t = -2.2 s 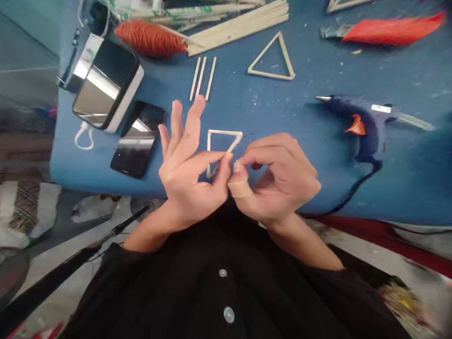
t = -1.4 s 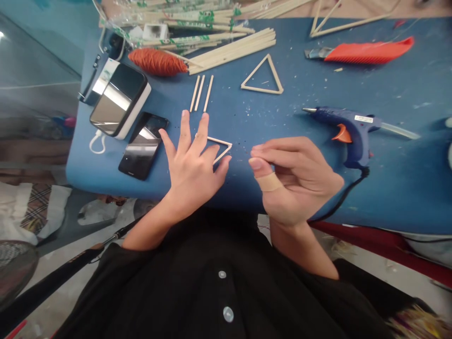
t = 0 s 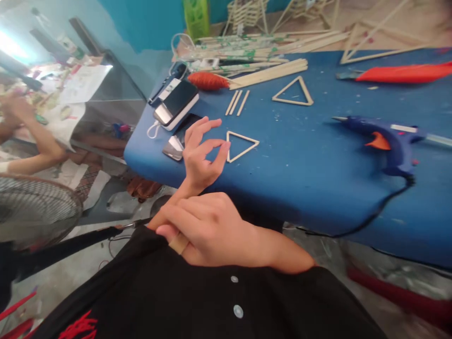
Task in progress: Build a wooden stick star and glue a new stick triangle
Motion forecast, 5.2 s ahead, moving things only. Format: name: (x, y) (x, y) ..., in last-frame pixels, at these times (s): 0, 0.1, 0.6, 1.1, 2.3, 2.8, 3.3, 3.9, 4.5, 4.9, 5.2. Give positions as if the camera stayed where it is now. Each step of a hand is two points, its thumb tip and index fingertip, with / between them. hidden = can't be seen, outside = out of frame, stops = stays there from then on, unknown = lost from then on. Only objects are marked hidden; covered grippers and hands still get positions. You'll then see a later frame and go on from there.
left hand: (226, 141)/(227, 146) (235, 147)/(232, 151) (237, 158)/(240, 163) (245, 162)/(261, 150) (244, 164)/(261, 143) (241, 167)/(260, 151) stops

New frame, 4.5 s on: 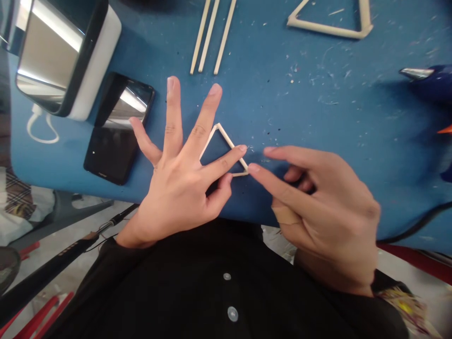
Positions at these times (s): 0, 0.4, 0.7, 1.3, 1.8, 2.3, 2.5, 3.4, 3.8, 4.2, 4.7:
left hand: (220, 176)/(252, 152) (220, 174)/(254, 152) (218, 175)/(252, 154) (227, 171)/(250, 142) (218, 168)/(247, 145) (222, 172)/(246, 153) (222, 172)/(247, 153) (223, 170)/(248, 146) (227, 172)/(244, 140) (220, 184)/(205, 161) (209, 179)/(204, 154)
right hand: (277, 186)/(247, 174) (277, 186)/(244, 175) (273, 177)/(254, 169) (251, 167)/(237, 178) (250, 169)/(248, 177) (256, 169)/(250, 178) (257, 170)/(251, 176) (269, 173)/(245, 180) (278, 171)/(254, 183) (275, 171)/(250, 182) (259, 174)/(236, 176)

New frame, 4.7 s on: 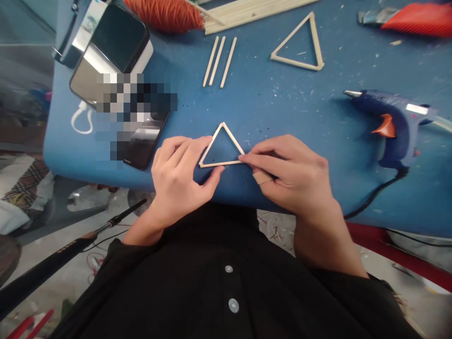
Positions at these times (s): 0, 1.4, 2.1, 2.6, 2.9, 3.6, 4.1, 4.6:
wooden stick triangle: (223, 151) (218, 159) (218, 159) (219, 159) (219, 157) (217, 160) (213, 160) (209, 164)
left hand: (218, 164)/(215, 143) (205, 182)/(209, 183) (207, 182)/(212, 182) (207, 182)/(214, 184) (205, 180)/(211, 181) (193, 172)/(202, 158) (223, 177)/(220, 144) (225, 172)/(216, 147)
right hand: (257, 160)/(239, 161) (250, 166)/(240, 157) (258, 164)/(244, 152) (254, 168)/(240, 159) (252, 169)/(239, 157) (241, 195)/(233, 192) (250, 180)/(240, 179) (255, 171)/(247, 170)

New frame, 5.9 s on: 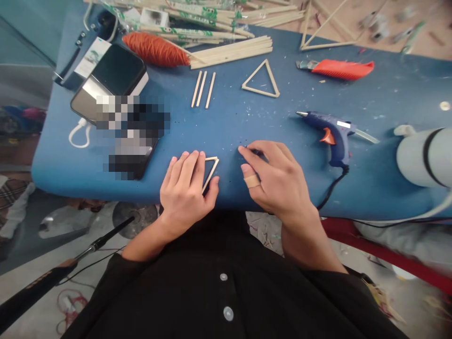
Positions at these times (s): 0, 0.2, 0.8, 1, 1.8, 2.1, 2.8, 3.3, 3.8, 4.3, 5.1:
wooden stick triangle: (201, 170) (201, 170) (201, 170) (201, 171) (191, 170) stops
left hand: (213, 178)/(204, 154) (212, 178)/(205, 153) (212, 177)/(204, 154) (209, 177)/(203, 152) (199, 176)/(202, 157) stops
right hand: (242, 165)/(236, 148) (234, 175)/(232, 150) (235, 167)/(234, 135) (233, 143)/(242, 107) (232, 159)/(241, 116) (246, 143)/(259, 112) (236, 151)/(261, 121) (226, 145)/(258, 109) (225, 154)/(259, 114) (246, 157)/(257, 121) (234, 171)/(232, 135)

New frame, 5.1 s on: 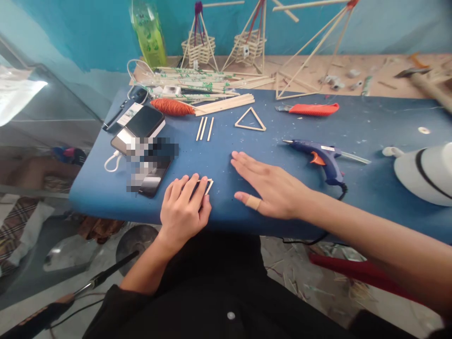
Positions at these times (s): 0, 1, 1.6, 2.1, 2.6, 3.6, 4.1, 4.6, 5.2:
right hand: (235, 191)/(232, 161) (266, 182)/(256, 167) (266, 177)/(261, 165) (278, 172)/(267, 164) (263, 159)/(254, 146) (250, 155)/(244, 155) unknown

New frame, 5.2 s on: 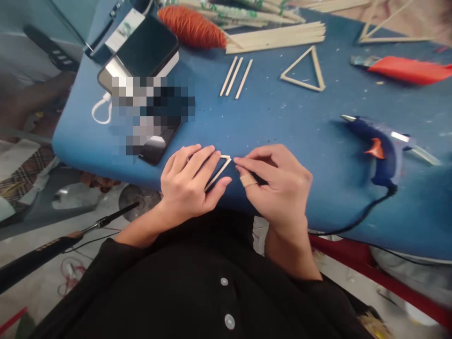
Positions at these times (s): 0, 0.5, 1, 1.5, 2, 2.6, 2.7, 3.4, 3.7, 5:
wooden stick triangle: (210, 168) (211, 165) (212, 166) (212, 166) (211, 168) (209, 166) (209, 165) (384, 168) (414, 179) (249, 164)
wooden stick triangle: (307, 71) (307, 71) (307, 71) (307, 71) (307, 71) (307, 71) (307, 71) (307, 71) (317, 60) (247, 161)
left hand: (222, 177)/(221, 154) (217, 173)/(226, 153) (218, 175)/(229, 154) (219, 173)/(226, 155) (219, 176)/(227, 156) (217, 174)/(225, 154) (216, 174)/(224, 153) (295, 76)/(293, 69) (303, 68)/(294, 73) (248, 183)/(243, 161)
right hand: (245, 161)/(230, 163) (245, 167)/(232, 163) (249, 172)/(230, 155) (247, 169)/(227, 155) unknown

